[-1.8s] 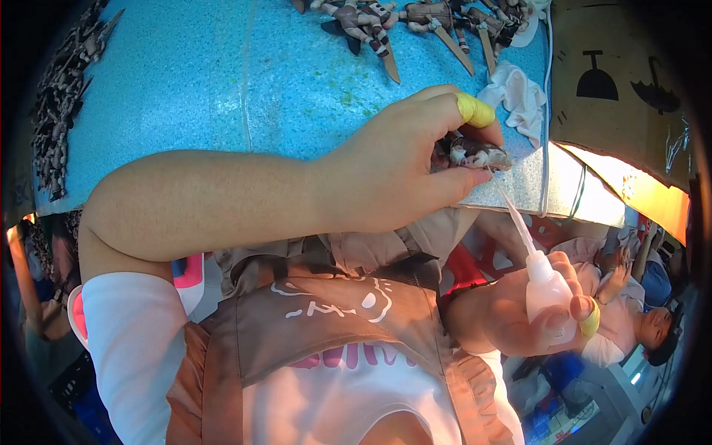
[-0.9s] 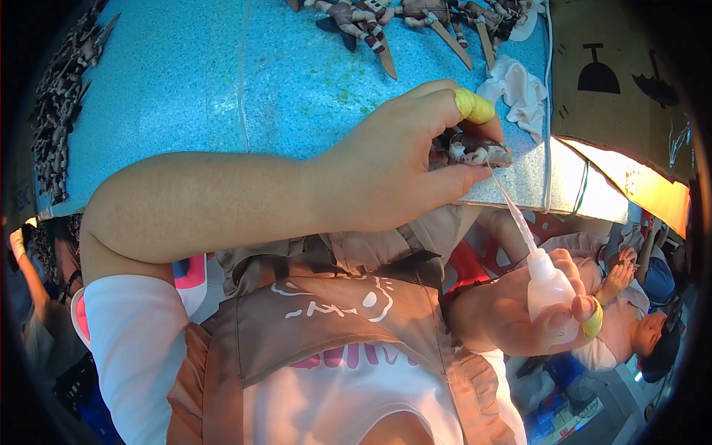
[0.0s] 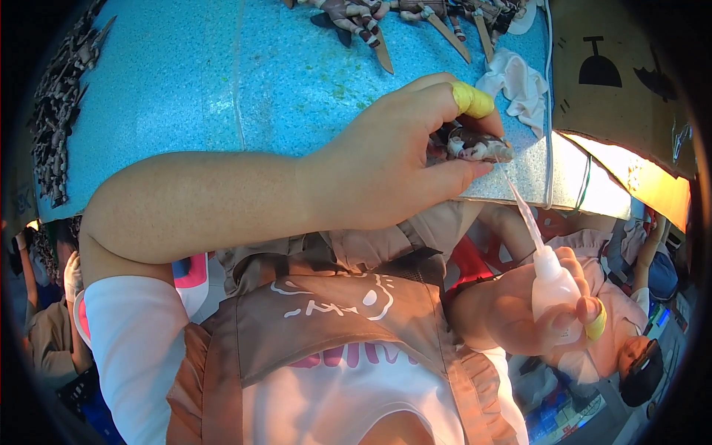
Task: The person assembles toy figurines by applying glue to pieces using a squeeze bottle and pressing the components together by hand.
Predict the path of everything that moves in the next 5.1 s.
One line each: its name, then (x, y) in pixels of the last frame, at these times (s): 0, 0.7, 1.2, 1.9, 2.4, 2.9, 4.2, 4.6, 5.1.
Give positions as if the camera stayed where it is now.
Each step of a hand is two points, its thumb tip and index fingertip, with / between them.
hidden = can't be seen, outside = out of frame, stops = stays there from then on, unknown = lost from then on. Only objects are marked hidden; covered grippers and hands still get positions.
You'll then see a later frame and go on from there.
white squeeze glue bottle: (555, 291) (556, 290) (557, 282) (560, 286) (559, 286) (553, 281) (533, 131) stops
armored toy figurine with sword: (476, 145) (475, 144) (470, 145) (476, 144) (476, 143) (475, 141) (450, 138) (473, 153) (491, 165)
left hand: (473, 175)/(488, 134) (467, 168)/(484, 130) (457, 164)/(479, 131) (465, 168)/(482, 125) (465, 167)/(482, 122) (464, 165)/(480, 121) (447, 158)/(460, 121) (461, 169)/(478, 133) (484, 197)/(496, 161)
right hand: (561, 323)/(582, 308) (560, 323)/(584, 304) (554, 311)/(574, 293) (562, 318)/(581, 300) (560, 320)/(581, 300) (560, 298)/(579, 296) (596, 116)/(601, 114) (546, 219)/(568, 207) (514, 190)/(524, 183)

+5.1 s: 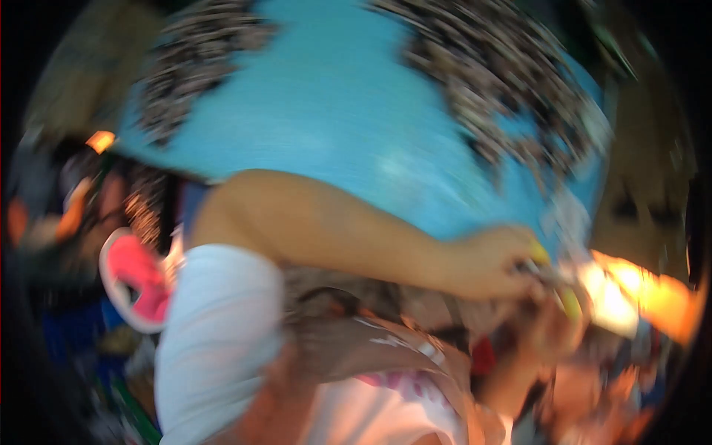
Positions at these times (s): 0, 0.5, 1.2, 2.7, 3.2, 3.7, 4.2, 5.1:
left hand: (530, 292)/(543, 271) (541, 275)/(544, 263) (550, 284)/(555, 264) (550, 271)/(558, 251) (553, 270)/(563, 246) (551, 268)/(558, 243) (552, 274)/(560, 249) (542, 270)/(550, 254)
right hand: (549, 292)/(556, 289) (548, 279)/(558, 279) (552, 281)/(554, 270) (548, 287)/(552, 263) (564, 263)/(561, 250) (560, 267)/(562, 252) (534, 248)/(538, 236) (549, 279)/(557, 266)

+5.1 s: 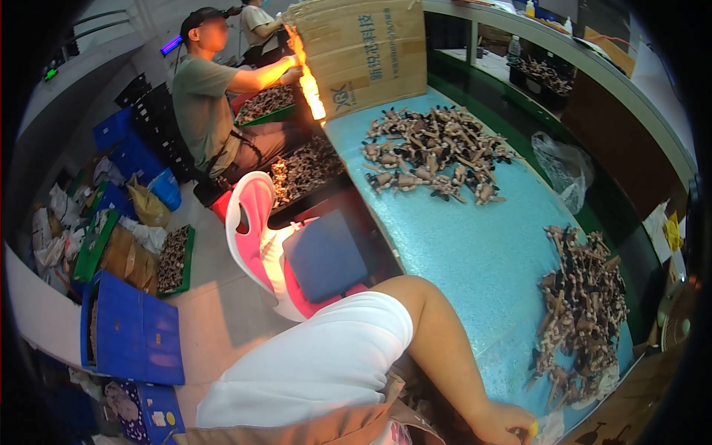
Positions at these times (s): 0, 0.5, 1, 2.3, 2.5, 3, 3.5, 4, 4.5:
left hand: outside/(525, 439) outside/(532, 440) outside/(526, 442) (488, 443)/(528, 440) outside/(521, 443) outside/(521, 441) outside/(522, 440) outside/(520, 442) outside
right hand: outside outside/(523, 442) outside outside outside outside outside/(527, 444) outside outside

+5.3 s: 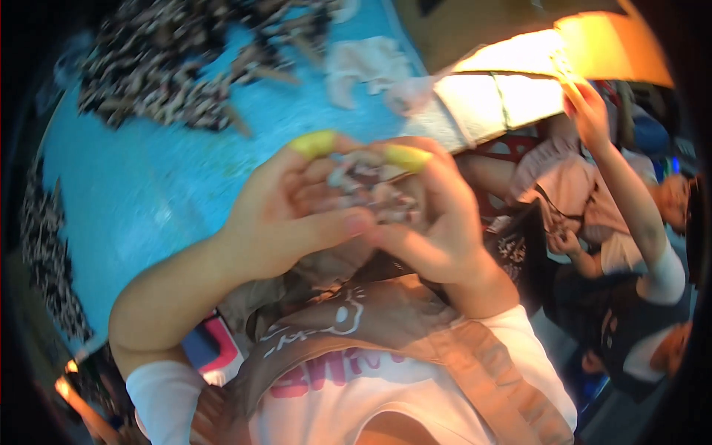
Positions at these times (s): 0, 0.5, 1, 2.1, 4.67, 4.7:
armored toy figurine with sword: (369, 187) (370, 200) (369, 219) (354, 185) hidden hidden
small brown figurine head: hidden (373, 166) (367, 186) hidden hidden hidden
left hand: (371, 228)/(368, 147) (358, 236)/(355, 150) (360, 256)/(359, 169) (353, 198)/(370, 138) (84, 174)/(73, 161) (82, 182)/(70, 173)
right hand: (364, 239)/(386, 156) (370, 249)/(387, 170) (368, 263)/(383, 187) (370, 219)/(381, 172) (377, 176)/(388, 145) (374, 178)/(384, 147)

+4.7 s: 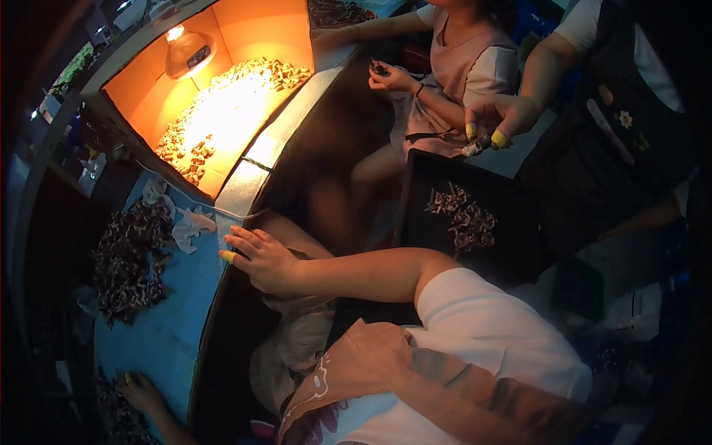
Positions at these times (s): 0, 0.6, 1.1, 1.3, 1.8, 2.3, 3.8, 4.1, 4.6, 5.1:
white squeeze glue bottle: (210, 220) (210, 220) (210, 220) (210, 220) (210, 220) (210, 220) (193, 249) (208, 220) (221, 241) (209, 259)
toy figurine in brown coat: hidden (450, 176) (443, 168) (451, 160) (263, 259) (174, 286) stops
armored toy figurine with sword: (154, 287) (154, 287) (154, 287) (154, 287) (154, 287) hidden (179, 272) (187, 275) (195, 272) (196, 275)
left hand: (132, 372)/(123, 371) (134, 384)/(122, 384) (141, 386)/(129, 381) (139, 378)/(125, 372) (153, 356)/(134, 345) (176, 292)/(159, 271) (172, 275)/(193, 254) (185, 276)/(192, 254) (203, 279)/(193, 265) (206, 281)/(191, 268)
right hand: (249, 269)/(223, 252) (491, 175)/(425, 167) (466, 153)/(439, 165) (472, 146)/(445, 157) (281, 264)/(279, 273) (205, 272)/(191, 259) (199, 247)/(195, 221) (211, 213)/(211, 197) (224, 238)/(232, 212) (216, 259)/(220, 236)

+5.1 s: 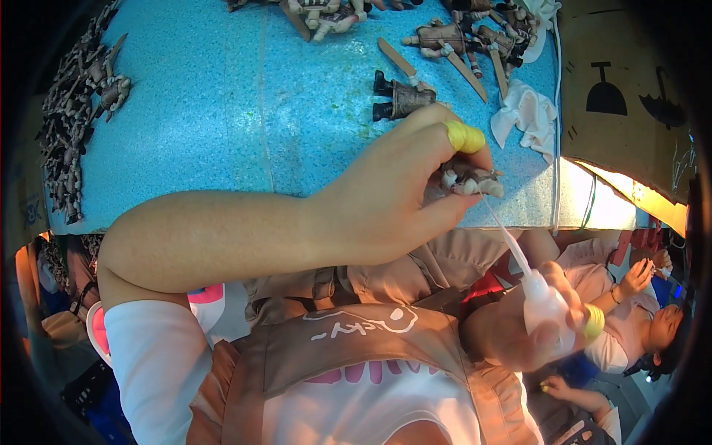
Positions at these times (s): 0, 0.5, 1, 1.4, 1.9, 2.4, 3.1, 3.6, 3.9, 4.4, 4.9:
white squeeze glue bottle: (547, 311) (570, 329) (563, 323) (558, 321) (553, 317) (551, 315) (557, 311) (555, 316) (557, 309) (571, 222) (522, 153)
armored toy figurine with sword: (469, 181) (463, 199) (469, 211) (470, 204) (468, 204) (467, 203) (467, 199) (467, 196) (467, 196) (443, 193) (423, 178)
left hand: (460, 197)/(478, 160) (454, 207)/(480, 178) (458, 225)/(484, 191) (459, 221)/(481, 184) (460, 220)/(481, 184) (463, 216)/(483, 183) (457, 213)/(481, 177) (451, 214)/(474, 173) (451, 212)/(470, 174) (432, 212)/(451, 180) (427, 198)/(438, 166)
right hand: (547, 329)/(570, 312) (567, 362)/(595, 330) (586, 341)/(600, 318) (572, 361)/(585, 335) (572, 361)/(577, 328) (567, 345)/(573, 334) (574, 343)/(581, 327) (573, 349)/(575, 334) (568, 334)/(575, 329) (573, 230)/(574, 195) (517, 170)/(546, 166)

